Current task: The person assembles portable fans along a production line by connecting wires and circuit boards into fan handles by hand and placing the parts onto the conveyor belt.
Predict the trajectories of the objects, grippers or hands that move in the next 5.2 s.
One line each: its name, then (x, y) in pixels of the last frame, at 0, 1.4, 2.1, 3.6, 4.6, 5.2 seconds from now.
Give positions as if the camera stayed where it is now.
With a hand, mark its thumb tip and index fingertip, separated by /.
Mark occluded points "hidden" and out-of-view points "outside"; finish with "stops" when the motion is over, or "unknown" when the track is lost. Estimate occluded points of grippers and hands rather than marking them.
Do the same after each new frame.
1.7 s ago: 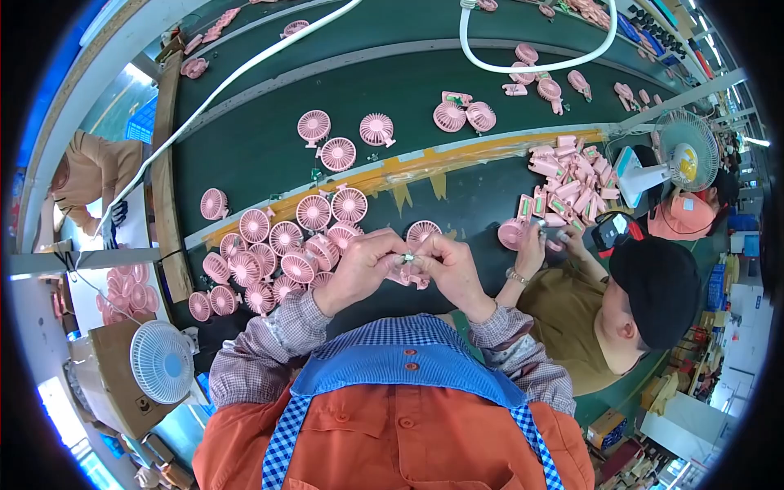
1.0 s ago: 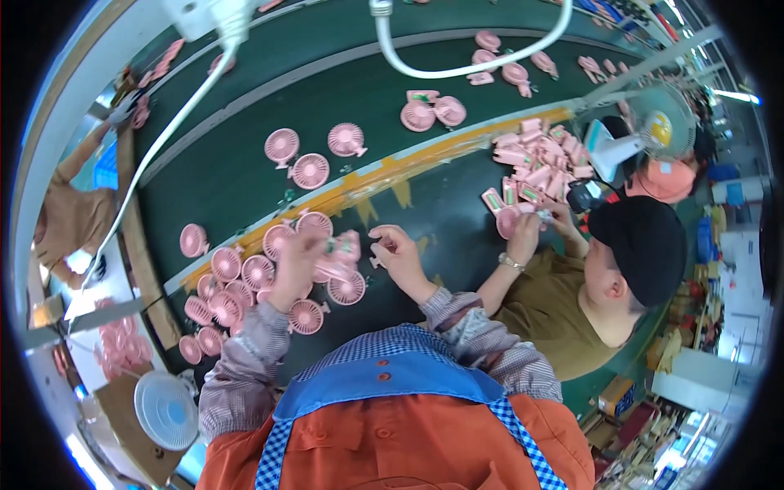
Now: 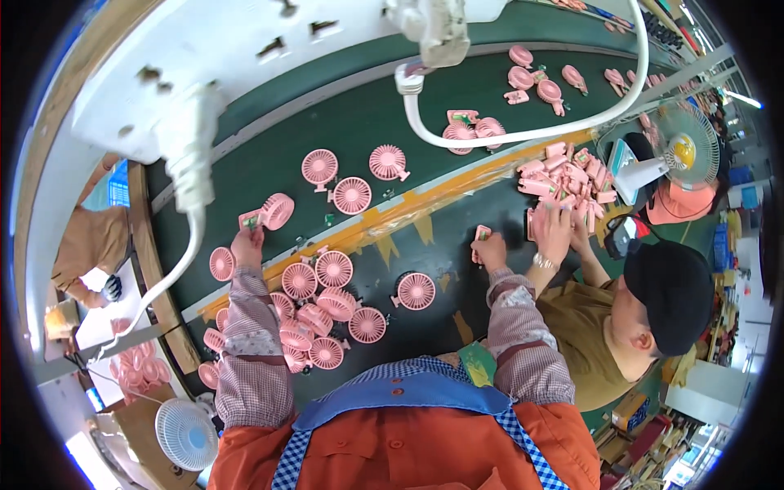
pink fan head with circuit board: (277, 211) (228, 323) stops
pink fan handle with battery: (251, 219) (231, 289) stops
pink fan head with circuit board: (222, 263) (222, 263) (222, 263) (263, 301) (303, 392) (304, 394)
pink fan handle with battery: (481, 239) hidden hidden (374, 362) (352, 363) (359, 365)
left hand: (245, 226)/(249, 224) (397, 327)/(393, 326) (289, 263)/(286, 256) (266, 275)/(261, 259) (332, 338)/(331, 325) (343, 346)/(341, 342)
right hand: (472, 244)/(479, 245) (394, 331)/(387, 318) (385, 324)/(379, 327) (371, 347)/(368, 348) (341, 343)/(341, 345) (350, 343)/(350, 344)

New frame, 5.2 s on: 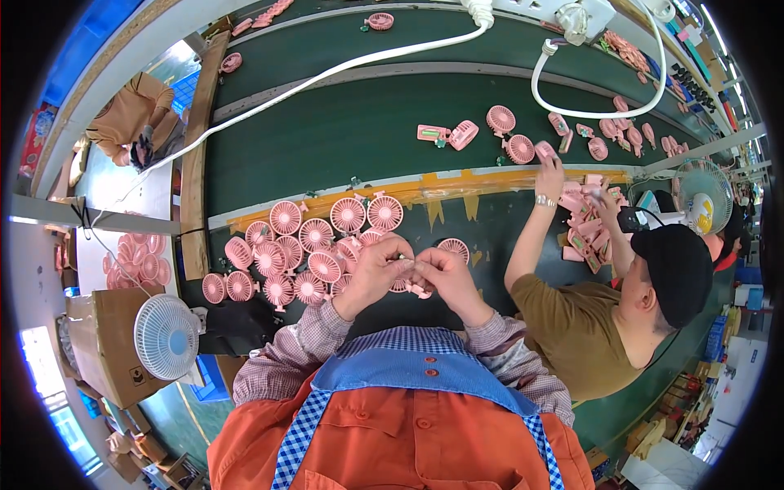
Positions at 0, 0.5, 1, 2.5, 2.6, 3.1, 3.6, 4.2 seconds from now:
pink fan head with circuit board: (397, 277) (399, 275) (399, 275) (395, 271) (396, 272) (397, 276) (401, 276) (410, 192)
pink fan handle with battery: (419, 288) (424, 280) (424, 275) hidden hidden (421, 284) (425, 283) (423, 164)
left hand: (410, 266)/(410, 260) (410, 266)/(411, 257) (409, 267)/(406, 260) (400, 261)/(403, 254) (399, 260)/(402, 254) (402, 269)/(405, 265) (405, 270)/(409, 265) (412, 162)/(414, 164)
right hand: (418, 263)/(416, 266) (421, 261)/(418, 263) (421, 265)/(422, 262) (418, 256)/(421, 257) (418, 256)/(422, 257) (414, 271)/(418, 272) (416, 270)/(424, 267) (469, 247)/(474, 236)

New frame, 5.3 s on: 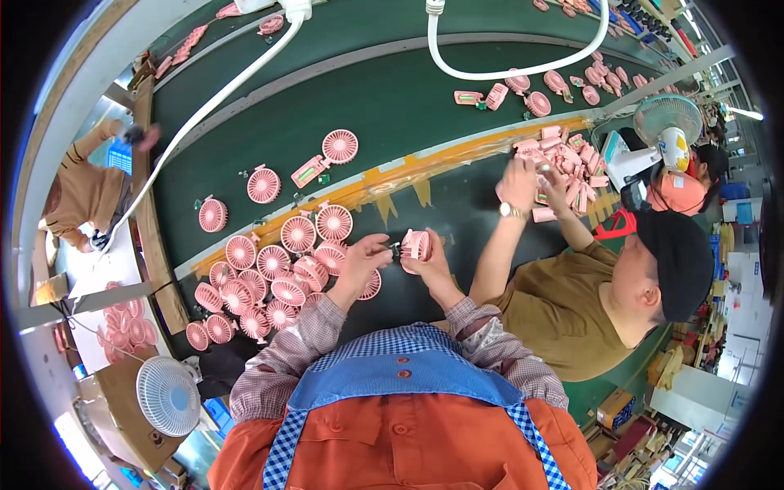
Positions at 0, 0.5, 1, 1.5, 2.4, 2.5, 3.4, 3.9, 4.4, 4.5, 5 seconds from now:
pink fan head with circuit board: (418, 245) (412, 253) (384, 264) (380, 261) (378, 267) (379, 268) (372, 266) (364, 285) (362, 300) stops
pink fan handle with battery: hidden hidden hidden hidden hidden hidden (426, 219) (388, 273) (384, 285) (383, 286) (379, 291)
bunch of pink fan handles: (561, 174) (561, 174) (561, 174) (535, 179) (418, 222) (416, 223) (399, 232) stops
left hand: (386, 253)/(385, 238) (384, 260)/(381, 251) (372, 262)/(370, 252) (363, 263)/(363, 252) (363, 275)/(363, 264) (364, 276)/(364, 265) (367, 271)/(365, 267) (367, 276)/(366, 269) (368, 286)/(368, 279) (368, 287)/(368, 279) (365, 291)/(365, 282)
right hand: (404, 260)/(425, 230) (398, 267)/(424, 236) (388, 272)/(408, 244) (473, 157)/(485, 145) (440, 198)/(445, 192) (435, 189)/(437, 187) (432, 197)/(427, 193) (390, 266)/(380, 262) (380, 281)/(377, 274) (379, 283)/(377, 272) (375, 288)/(375, 273)

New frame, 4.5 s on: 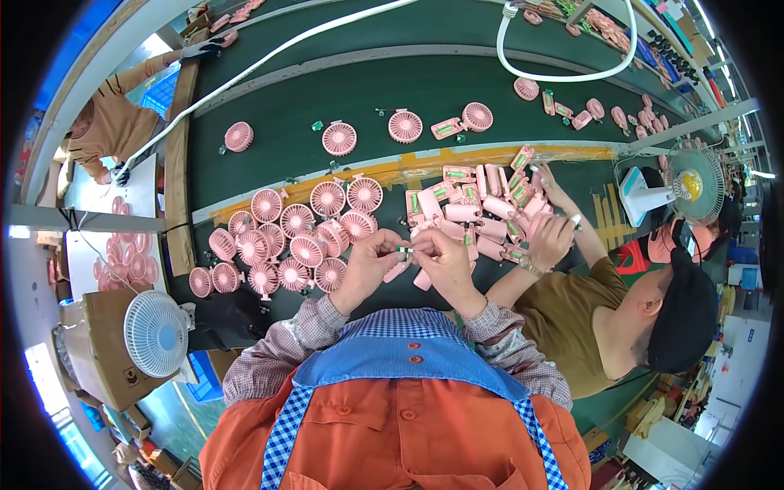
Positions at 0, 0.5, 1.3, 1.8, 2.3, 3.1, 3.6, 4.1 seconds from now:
pink fan head with circuit board: (394, 268) (390, 264) (378, 264) (373, 260) (362, 261) (372, 268) (364, 196) (365, 121)
pink fan handle with battery: (418, 255) (409, 259) (396, 264) (387, 261) (379, 259) (391, 267) (377, 179) (351, 109)
left hand: (403, 255)/(405, 247) (398, 259)/(401, 250) (389, 260)/(394, 253) (381, 253)/(387, 248) (379, 256)/(380, 255) (380, 262)/(380, 261) (369, 185)/(371, 185) (341, 125)/(343, 122)
right hand: (415, 252)/(415, 241) (410, 257)/(413, 243) (402, 258)/(400, 258) (400, 253)/(401, 249) (395, 253)/(398, 253) (390, 259)/(396, 260) (429, 195)/(427, 190) (426, 186)/(423, 193)

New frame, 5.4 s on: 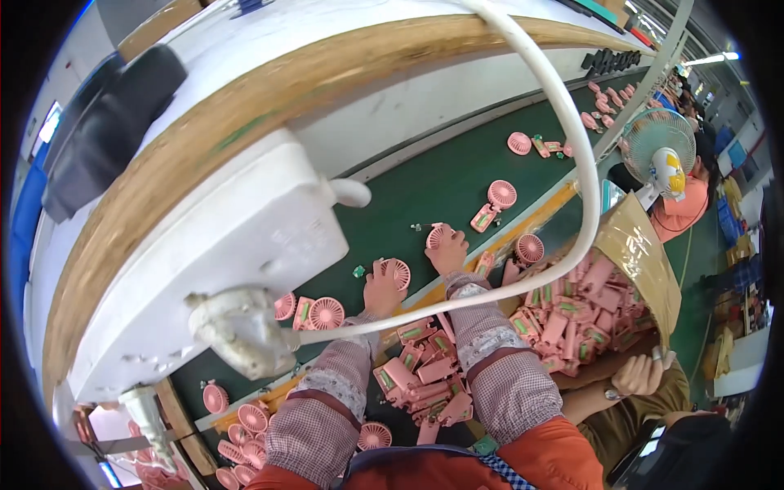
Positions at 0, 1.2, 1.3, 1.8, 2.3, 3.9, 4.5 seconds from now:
pink fan head with circuit board: (440, 240) outside outside (306, 478) (312, 453) (319, 449) (327, 443)
pink fan head with circuit board: (393, 274) (339, 376) stops
pink fan handle with battery: hidden (286, 391) (286, 391) (286, 391) (322, 338) (365, 429) (363, 403)
left hand: (401, 291)/(393, 262) (327, 420)/(323, 406) (325, 416)/(328, 407) (328, 420)/(324, 411) (338, 426)/(335, 417) (347, 416)/(342, 407) (343, 418)/(338, 409)
right hand: (430, 248)/(445, 225) (355, 439)/(359, 409) (358, 442)/(359, 414) (360, 443)/(353, 417) (355, 346)/(343, 332) (369, 402)/(363, 395) (367, 380)/(363, 379)

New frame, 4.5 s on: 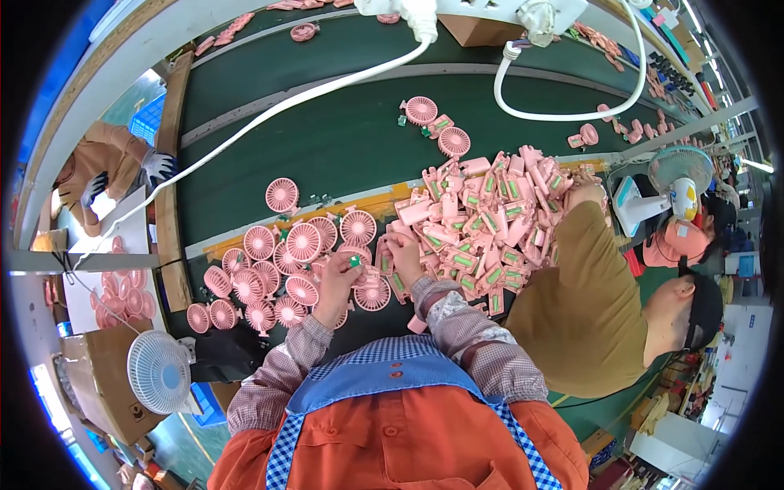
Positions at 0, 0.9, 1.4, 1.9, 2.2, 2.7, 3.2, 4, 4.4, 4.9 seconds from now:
pink fan head with circuit board: (365, 277) (353, 289) (360, 304) (361, 304) (368, 296) (390, 178) (409, 96) (400, 106) stops
pink fan handle with battery: (387, 257) (381, 284) (377, 300) (372, 303) (382, 293) (401, 156) (387, 97) (373, 113) stops
pink fan head with circuit board: (282, 195) (282, 195) (282, 195) (282, 195) (282, 195) (282, 195) (282, 195) (282, 195) (380, 162) (368, 177)
left hand: (359, 268)/(357, 258) (368, 276)/(365, 268) (375, 283)/(378, 277) (377, 283)/(379, 283) (381, 280)/(384, 279) (384, 179)/(384, 182) (357, 127)/(361, 125) (346, 196)/(350, 188) (354, 201)/(358, 192) (371, 199)/(371, 195)
right hand: (387, 241)/(383, 238) (392, 270)/(391, 268) (390, 282)/(391, 283) (388, 282)/(389, 282) (389, 279)/(391, 278) (429, 200)/(426, 195) (447, 168)/(449, 167) (451, 207)/(446, 205) (462, 221)/(456, 213) (436, 237)/(436, 236)

